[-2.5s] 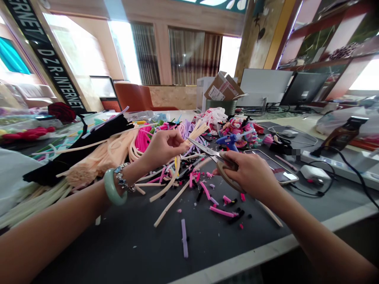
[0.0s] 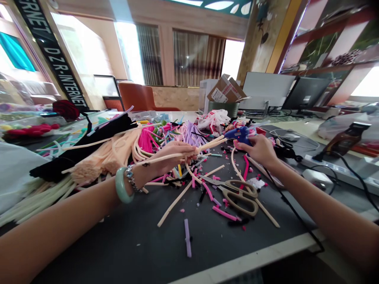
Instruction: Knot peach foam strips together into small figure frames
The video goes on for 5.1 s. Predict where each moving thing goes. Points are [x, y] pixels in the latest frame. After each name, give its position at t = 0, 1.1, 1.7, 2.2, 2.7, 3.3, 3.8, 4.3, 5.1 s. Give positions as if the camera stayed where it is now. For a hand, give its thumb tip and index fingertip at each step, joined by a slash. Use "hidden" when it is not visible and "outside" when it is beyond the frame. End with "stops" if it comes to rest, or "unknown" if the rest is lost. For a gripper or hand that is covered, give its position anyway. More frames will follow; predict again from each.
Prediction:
knotted bundle of peach strips: [195, 151] [202, 155] [201, 155] [200, 155] [201, 155] [201, 155] [201, 155] [201, 156] [196, 150]
blue hot glue gun: hidden [281, 149] [253, 158] [251, 158] [251, 159] [247, 161] [247, 161] [247, 162] [269, 141]
left hand: [197, 149]/[197, 153] [203, 158]/[196, 151] [205, 157]/[195, 152] [205, 158]/[196, 153] [205, 158]/[196, 154] [204, 157]/[196, 153] [205, 157]/[196, 154] [207, 158]/[197, 156] [199, 154]/[190, 149]

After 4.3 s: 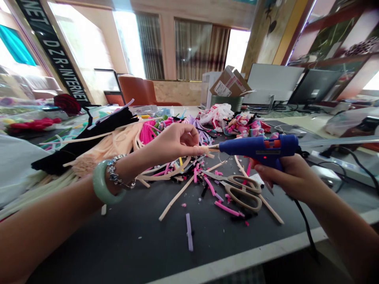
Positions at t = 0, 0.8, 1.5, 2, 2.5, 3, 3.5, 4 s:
knotted bundle of peach strips: [203, 149] [198, 144] [182, 132] [187, 136] [198, 139] [212, 154] [217, 162] [218, 165]
blue hot glue gun: [265, 148] [292, 125] [235, 132] [236, 135] [237, 138] stops
left hand: [209, 152]/[199, 149] [201, 148]/[192, 142] [187, 134]/[177, 133] [192, 138]/[182, 136] [201, 142]/[198, 139] [213, 155]/[218, 153] [219, 164]/[229, 161] [217, 167]/[230, 169]
right hand: [254, 169]/[257, 174] [276, 140]/[276, 157] [230, 140]/[230, 139] unknown

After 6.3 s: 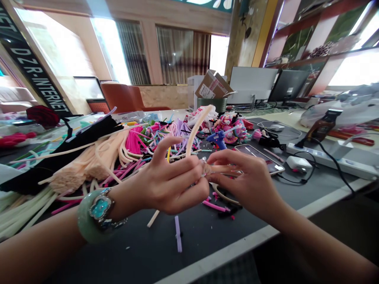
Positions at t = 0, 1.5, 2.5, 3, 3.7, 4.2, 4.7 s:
knotted bundle of peach strips: [205, 168] [200, 160] [199, 163] [200, 165] [199, 169] stops
left hand: [202, 179]/[195, 184] [192, 161]/[195, 163] [204, 170]/[200, 163] [205, 165]/[200, 167] [199, 166]/[200, 169] [199, 168]/[197, 169] [199, 170]/[195, 170]
right hand: [207, 175]/[210, 167] [209, 175]/[214, 150] [216, 168]/[214, 163] [214, 169]/[214, 169] [215, 171]/[212, 174] stops

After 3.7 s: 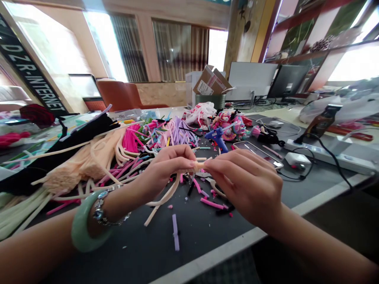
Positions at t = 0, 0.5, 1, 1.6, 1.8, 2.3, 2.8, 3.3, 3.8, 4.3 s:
left hand: [195, 164]/[196, 167] [195, 166]/[193, 167] [195, 168]/[190, 168] [194, 162]/[189, 163] [196, 163]/[191, 165] [194, 163]/[188, 165] [192, 159]/[183, 163] stops
right hand: [212, 169]/[209, 172] [211, 171]/[206, 172] [212, 171]/[208, 173] [210, 167]/[207, 163] [210, 169]/[207, 168] [227, 162]/[229, 153] [220, 167]/[235, 155] [225, 165]/[241, 157] [221, 165]/[229, 161] [221, 165]/[209, 163]

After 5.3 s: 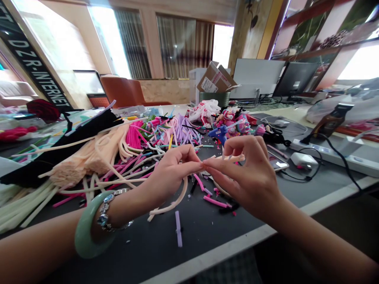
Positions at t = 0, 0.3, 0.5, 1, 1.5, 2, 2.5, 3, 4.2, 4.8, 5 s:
knotted bundle of peach strips: [201, 165] [203, 166] [204, 166] [201, 161] [197, 156] [194, 154] [195, 153] [194, 153] [195, 155] [197, 159] [197, 159]
left hand: [206, 162]/[197, 167] [207, 163]/[198, 169] [208, 163]/[199, 168] [205, 159]/[196, 165] [199, 155]/[191, 158] [197, 151]/[189, 156] [196, 152]/[189, 156] [196, 152]/[189, 156] [197, 154]/[190, 157] [199, 157]/[192, 161] [199, 158]/[192, 161]
right hand: [213, 166]/[211, 167] [214, 166]/[213, 168] [214, 165]/[213, 167] [217, 160]/[215, 160] [216, 164]/[215, 161] [215, 164]/[215, 160] [213, 168]/[215, 157] [210, 172]/[213, 150] [219, 162]/[219, 163] stops

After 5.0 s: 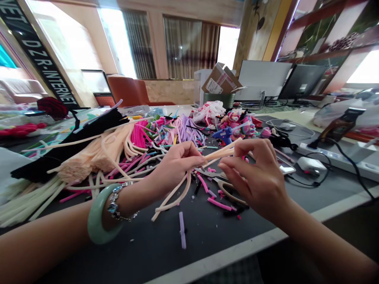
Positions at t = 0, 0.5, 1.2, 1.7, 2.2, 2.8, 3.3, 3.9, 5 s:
knotted bundle of peach strips: [204, 160] [204, 160] [208, 167] [211, 169] [203, 163] [202, 161] [205, 164] [208, 167] [192, 152]
left hand: [205, 159]/[199, 162] [207, 160]/[200, 163] [214, 166]/[203, 170] [214, 168]/[204, 172] [204, 161]/[199, 164] [205, 160]/[199, 163] [207, 161]/[200, 165] [210, 165]/[202, 168] [195, 150]/[189, 154]
right hand: [224, 165]/[224, 166] [224, 163]/[222, 162] [218, 170]/[217, 167] [217, 169]/[216, 167] [231, 165]/[228, 165] [224, 165]/[223, 163] [215, 170]/[216, 163] [217, 169]/[214, 168] [213, 172]/[213, 175]

